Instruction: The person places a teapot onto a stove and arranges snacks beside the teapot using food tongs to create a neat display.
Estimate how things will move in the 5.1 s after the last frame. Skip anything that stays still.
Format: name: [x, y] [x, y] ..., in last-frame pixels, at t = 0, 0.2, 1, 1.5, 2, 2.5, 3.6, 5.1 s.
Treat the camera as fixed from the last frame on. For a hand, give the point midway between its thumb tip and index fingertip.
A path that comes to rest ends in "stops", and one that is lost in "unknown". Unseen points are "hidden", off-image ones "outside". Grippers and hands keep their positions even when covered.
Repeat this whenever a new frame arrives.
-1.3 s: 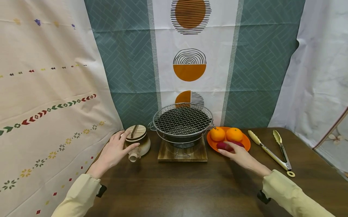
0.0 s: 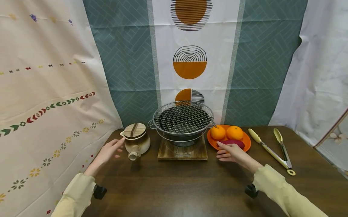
left hand: [121, 140] [121, 142] [126, 148] [128, 149] [130, 149] [132, 148] [133, 149] [122, 147]
right hand: [217, 145] [216, 146] [208, 149] [205, 151] [203, 152] stops

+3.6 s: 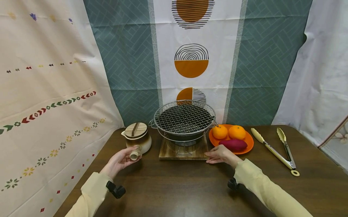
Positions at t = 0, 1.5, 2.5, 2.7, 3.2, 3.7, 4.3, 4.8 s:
ceramic teapot with wooden lid: [138, 139] [131, 136] [125, 124] [125, 122] [126, 115] [126, 110] [134, 103] [140, 100]
left hand: [134, 149] [123, 146] [113, 133] [113, 131] [112, 125] [112, 118] [121, 111] [128, 107]

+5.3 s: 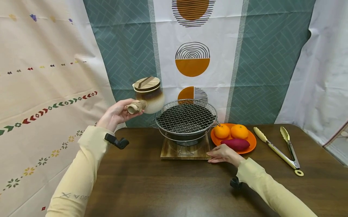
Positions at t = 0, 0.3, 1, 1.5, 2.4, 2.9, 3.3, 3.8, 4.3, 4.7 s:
ceramic teapot with wooden lid: [149, 96] [155, 95] [164, 94] [167, 94] [172, 96] [174, 98] stops
left hand: [137, 102] [142, 101] [151, 100] [155, 99] [160, 101] [161, 103] [161, 104] stops

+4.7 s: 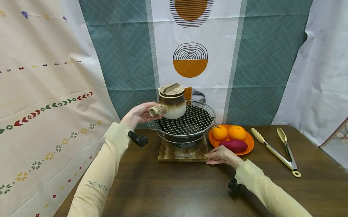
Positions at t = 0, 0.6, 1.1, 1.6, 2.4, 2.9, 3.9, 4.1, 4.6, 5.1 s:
left hand: [159, 107] [158, 107] [159, 106] [157, 105] [147, 107] [141, 111] [139, 123] [141, 127] [145, 134] [149, 140]

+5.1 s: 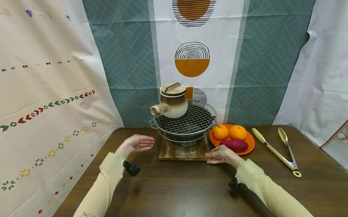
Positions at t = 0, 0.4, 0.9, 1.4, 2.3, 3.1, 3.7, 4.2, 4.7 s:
left hand: [151, 139] [153, 143] [156, 146] [159, 149] [160, 153] stops
right hand: [205, 155] [205, 155] [205, 155] [205, 155] [205, 155] [213, 153] [222, 147] [234, 145] [250, 142]

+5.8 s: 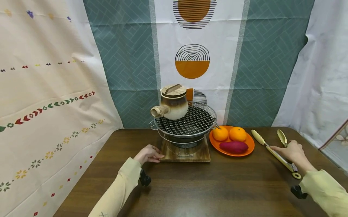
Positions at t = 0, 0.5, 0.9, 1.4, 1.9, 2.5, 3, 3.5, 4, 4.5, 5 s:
metal tongs with cream tips: [281, 154] [281, 154] [281, 154] [281, 154] [281, 153] [281, 149] [286, 146] [282, 144] [277, 141] [276, 140] [273, 140]
right hand: [280, 145] [282, 155] [280, 159] [279, 161] [280, 159] [283, 156] [287, 154] unknown

